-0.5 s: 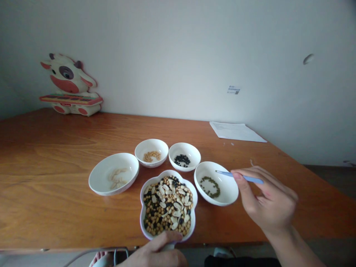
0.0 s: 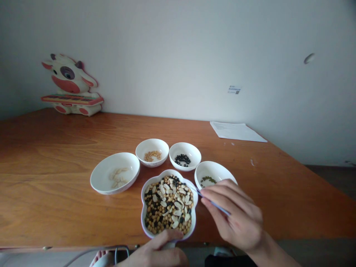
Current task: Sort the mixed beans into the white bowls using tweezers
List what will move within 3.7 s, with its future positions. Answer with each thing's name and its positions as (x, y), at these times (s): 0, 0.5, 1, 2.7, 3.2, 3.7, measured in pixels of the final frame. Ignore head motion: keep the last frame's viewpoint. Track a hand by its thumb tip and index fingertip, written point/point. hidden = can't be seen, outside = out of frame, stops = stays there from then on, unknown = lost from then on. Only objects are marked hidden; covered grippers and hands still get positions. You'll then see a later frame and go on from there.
light blue tweezers: (211, 202) (191, 210) (193, 218) (210, 215) (230, 185) (215, 208)
right hand: (208, 198)/(199, 195) (192, 208)/(183, 208) (192, 216)/(184, 218) (206, 209)/(197, 209) (227, 185)/(223, 185) (210, 203)/(203, 202)

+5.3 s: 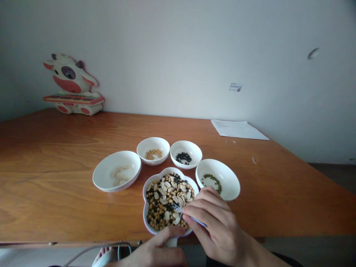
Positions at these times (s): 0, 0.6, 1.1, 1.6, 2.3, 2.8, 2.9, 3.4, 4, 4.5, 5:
light blue tweezers: (190, 216) (198, 217) (228, 175) (219, 187) (193, 216) (192, 215) (192, 215) (192, 215) (192, 214) (217, 204) (236, 180)
right hand: (189, 216)/(183, 217) (196, 213)/(188, 212) (225, 175)/(224, 176) (216, 185)/(211, 186) (192, 214)/(185, 215) (192, 214)/(184, 215) (192, 214)/(185, 215) (192, 214)/(185, 214) (192, 213)/(185, 213) (215, 200)/(209, 199) (232, 179)/(232, 181)

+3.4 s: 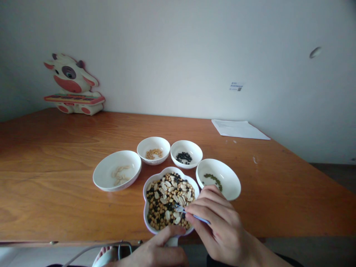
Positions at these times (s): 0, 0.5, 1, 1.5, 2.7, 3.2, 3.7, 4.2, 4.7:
light blue tweezers: (192, 215) (193, 214) (218, 204) (237, 180) (203, 219) (200, 218) (199, 215) (202, 210) (191, 211)
right hand: (192, 214)/(186, 214) (192, 213)/(185, 213) (216, 200)/(210, 199) (233, 179)/(233, 181) (199, 220)/(194, 217) (197, 219)/(192, 216) (196, 213)/(192, 214) (201, 209)/(196, 213) (189, 212)/(185, 212)

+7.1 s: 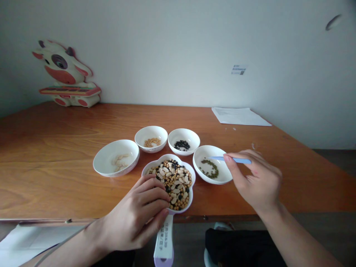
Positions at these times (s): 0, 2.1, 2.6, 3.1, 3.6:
light blue tweezers: (231, 159) (181, 181) (180, 183) (175, 186) (174, 185)
right hand: (227, 159)/(226, 160) (178, 180)/(173, 180) (177, 182)/(171, 181) (175, 185)/(168, 184) (174, 185)/(166, 183)

